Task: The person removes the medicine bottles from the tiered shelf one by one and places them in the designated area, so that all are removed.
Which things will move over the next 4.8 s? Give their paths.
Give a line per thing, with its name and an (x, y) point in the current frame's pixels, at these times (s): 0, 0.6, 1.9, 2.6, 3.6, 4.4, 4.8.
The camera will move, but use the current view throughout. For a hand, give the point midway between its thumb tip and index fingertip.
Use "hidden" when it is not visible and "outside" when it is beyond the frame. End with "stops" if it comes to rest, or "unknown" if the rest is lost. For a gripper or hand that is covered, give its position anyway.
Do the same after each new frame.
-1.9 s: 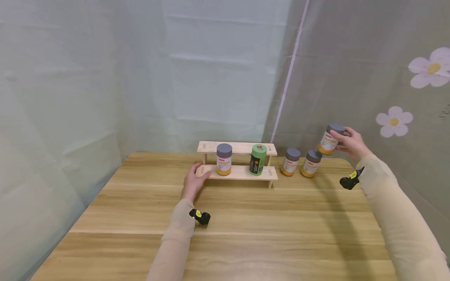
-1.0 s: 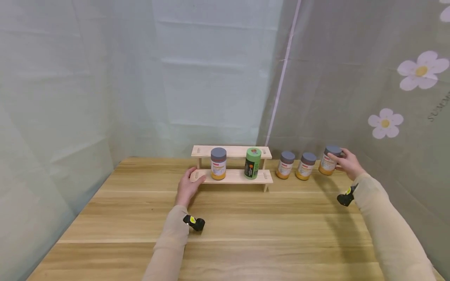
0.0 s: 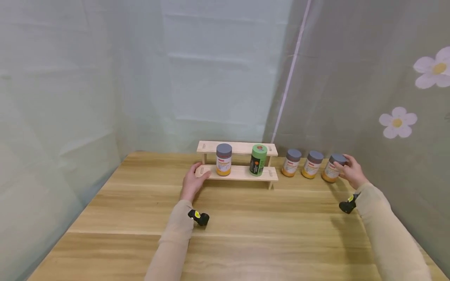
right hand: (332, 158) (332, 153) (340, 147) (306, 137) (262, 153) (256, 157) unknown

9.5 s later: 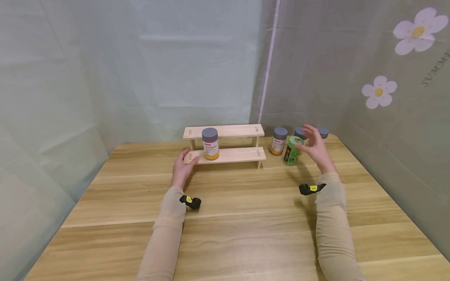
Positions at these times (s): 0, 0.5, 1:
right hand: (293, 135) (271, 136) unknown

